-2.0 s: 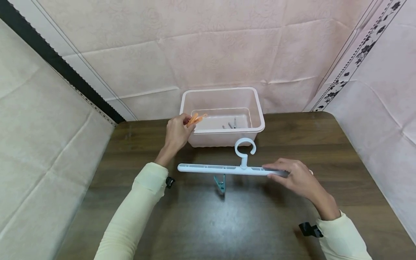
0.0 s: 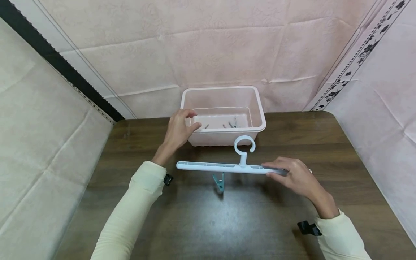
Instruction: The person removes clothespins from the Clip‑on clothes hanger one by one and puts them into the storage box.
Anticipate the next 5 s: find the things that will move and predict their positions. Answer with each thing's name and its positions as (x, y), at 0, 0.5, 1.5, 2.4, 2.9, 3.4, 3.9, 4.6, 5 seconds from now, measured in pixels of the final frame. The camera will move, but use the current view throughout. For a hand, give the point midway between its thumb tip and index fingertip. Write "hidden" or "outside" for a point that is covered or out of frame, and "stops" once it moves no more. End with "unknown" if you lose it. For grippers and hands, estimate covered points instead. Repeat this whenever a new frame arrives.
teal clothespin: (220, 183) (216, 186) (216, 180) (215, 179) (215, 178) stops
left hand: (198, 120) (206, 119) (208, 134) (206, 159) (204, 169) (206, 176) stops

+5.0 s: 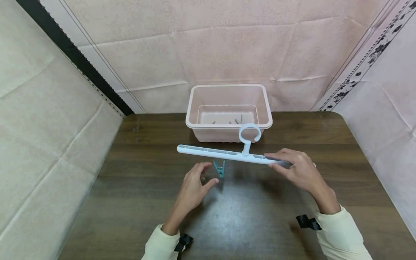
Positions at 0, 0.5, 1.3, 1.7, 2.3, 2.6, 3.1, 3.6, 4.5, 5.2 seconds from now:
teal clothespin: (220, 170) (219, 170) (218, 168) (218, 168) (216, 166) (214, 165) (212, 164) (212, 164) (212, 159) (208, 161)
left hand: (213, 173) (216, 170) (222, 167) (221, 168) (219, 168) (216, 168) (212, 167) (210, 163) (208, 158) (205, 162)

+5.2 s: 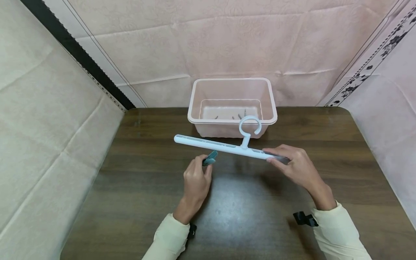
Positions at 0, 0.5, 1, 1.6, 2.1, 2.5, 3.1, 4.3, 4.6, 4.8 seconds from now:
light blue plastic clip hanger: (243, 149) (244, 149) (245, 149) (245, 151) (246, 154) (249, 155) stops
teal clothespin: (210, 158) (206, 159) (207, 160) (202, 151) (198, 126) (196, 112) (200, 103) (205, 103) hidden hidden
left hand: (208, 160) (203, 160) (202, 162) (199, 150) (195, 126) (193, 112) (197, 102) (203, 102) stops
right hand: (265, 156) (265, 155) (266, 155) (266, 157) (268, 159) (270, 160) stops

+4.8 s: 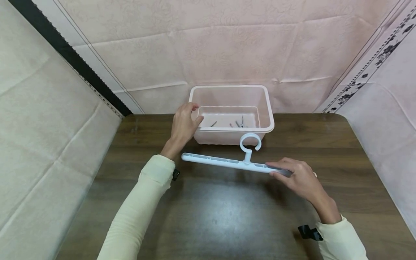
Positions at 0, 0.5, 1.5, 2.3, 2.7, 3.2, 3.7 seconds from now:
light blue plastic clip hanger: (246, 165) (245, 166) (241, 169) (232, 180) (229, 184) (228, 187) (227, 188)
left hand: (199, 111) (201, 114) (203, 131) (207, 148) stops
right hand: (268, 170) (266, 171) (263, 175) (253, 183) (249, 185) (247, 189) (246, 189)

